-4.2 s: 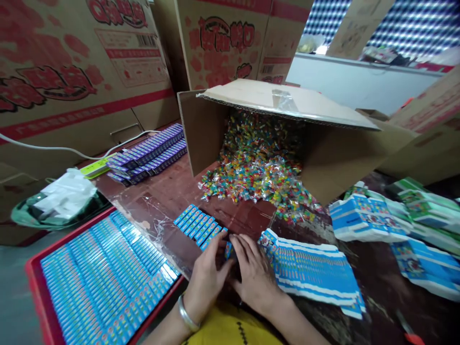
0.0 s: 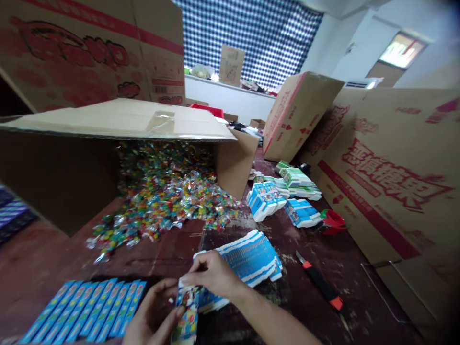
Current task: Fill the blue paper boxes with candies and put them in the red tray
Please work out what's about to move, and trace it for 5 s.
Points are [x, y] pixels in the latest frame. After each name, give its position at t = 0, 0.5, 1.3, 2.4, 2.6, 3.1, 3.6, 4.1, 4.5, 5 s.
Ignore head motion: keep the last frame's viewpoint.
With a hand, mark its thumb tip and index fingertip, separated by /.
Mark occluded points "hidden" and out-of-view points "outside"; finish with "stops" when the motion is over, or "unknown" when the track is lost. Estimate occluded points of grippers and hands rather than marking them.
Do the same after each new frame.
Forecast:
blue paper candy box: [186, 310] [175, 311] [172, 298] [169, 290] [169, 298] [174, 310] [175, 309] [161, 319] [150, 317] [152, 310]
right hand: [180, 283]/[191, 280] outside/[177, 281] [227, 227]/[227, 225] [180, 273]/[176, 272] [182, 282]/[181, 272] [179, 280]/[186, 275] [182, 277]/[190, 283] [184, 338]/[175, 279] [183, 336]/[167, 281] [167, 322]/[164, 279]

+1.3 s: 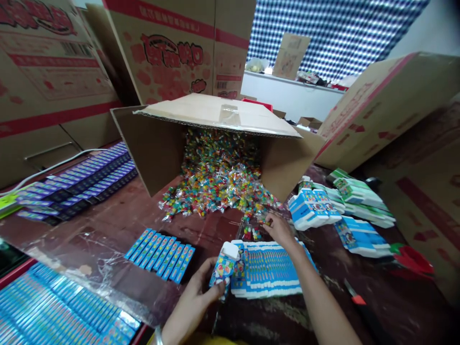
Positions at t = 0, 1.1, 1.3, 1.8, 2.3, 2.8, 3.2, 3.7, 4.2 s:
blue paper candy box: [224, 270] [222, 263] [222, 269] [225, 280] [225, 281] [216, 283] [206, 278] [201, 272] [186, 269]
left hand: [225, 280]/[228, 263] [224, 271]/[220, 260] [223, 272]/[218, 252] [226, 278]/[217, 258] [226, 283]/[225, 256] [216, 280]/[215, 260] [210, 278]/[204, 257] [181, 284]/[179, 272] [173, 288]/[194, 245]
right hand: [266, 225]/[266, 223] [228, 252]/[224, 250] [228, 260]/[227, 252] [226, 257]/[231, 256] [229, 256]/[234, 264] [226, 308]/[224, 256] [224, 306]/[217, 254] [208, 287]/[210, 252] [186, 288]/[198, 242]

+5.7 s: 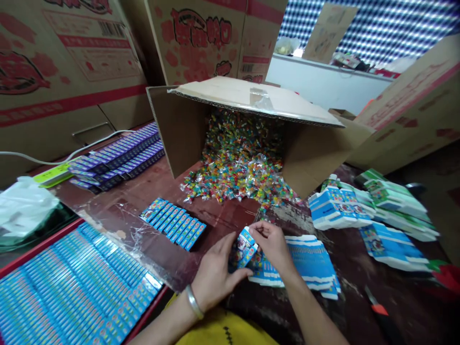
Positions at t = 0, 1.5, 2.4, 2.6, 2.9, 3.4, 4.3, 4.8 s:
blue paper candy box: [245, 247] [244, 255] [238, 270] [236, 271] [236, 266] [235, 247] [241, 245] [242, 253]
left hand: [245, 269]/[236, 234] [241, 253]/[236, 233] [238, 265]/[235, 247] [237, 264]/[236, 246] [236, 257]/[230, 251] [235, 257]/[233, 248] [242, 258]/[237, 233] [243, 262]/[239, 244]
right hand: [251, 229]/[250, 231] [249, 248]/[249, 235] [243, 245]/[248, 250] [242, 247]/[246, 255] [261, 232]/[258, 229] [264, 217]/[266, 220] [246, 235]/[243, 232] [246, 242]/[246, 242]

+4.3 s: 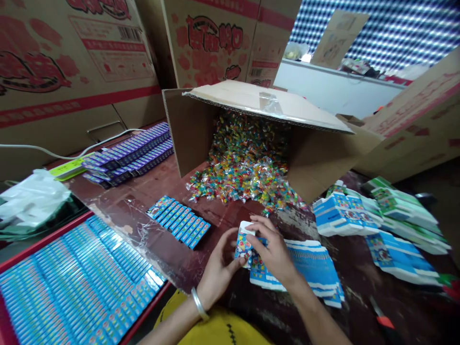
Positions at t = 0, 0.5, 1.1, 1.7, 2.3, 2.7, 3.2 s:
blue paper candy box: [245, 245] [245, 254] [248, 257] [227, 248] [210, 240] stops
blue paper candy box: [257, 268] [257, 268] [257, 268] [257, 268] [257, 268] [257, 268] [263, 260]
left hand: [246, 258]/[241, 233] [247, 262]/[243, 244] [243, 266]/[242, 238] [229, 256]/[225, 232] [205, 258]/[204, 250] [257, 301]/[262, 280] [259, 294]/[260, 276]
right hand: [251, 236]/[248, 233] [251, 243]/[250, 243] [248, 239]/[250, 244] [234, 272]/[227, 234] [216, 250]/[225, 221] [259, 244]/[256, 233] [264, 238]/[262, 239]

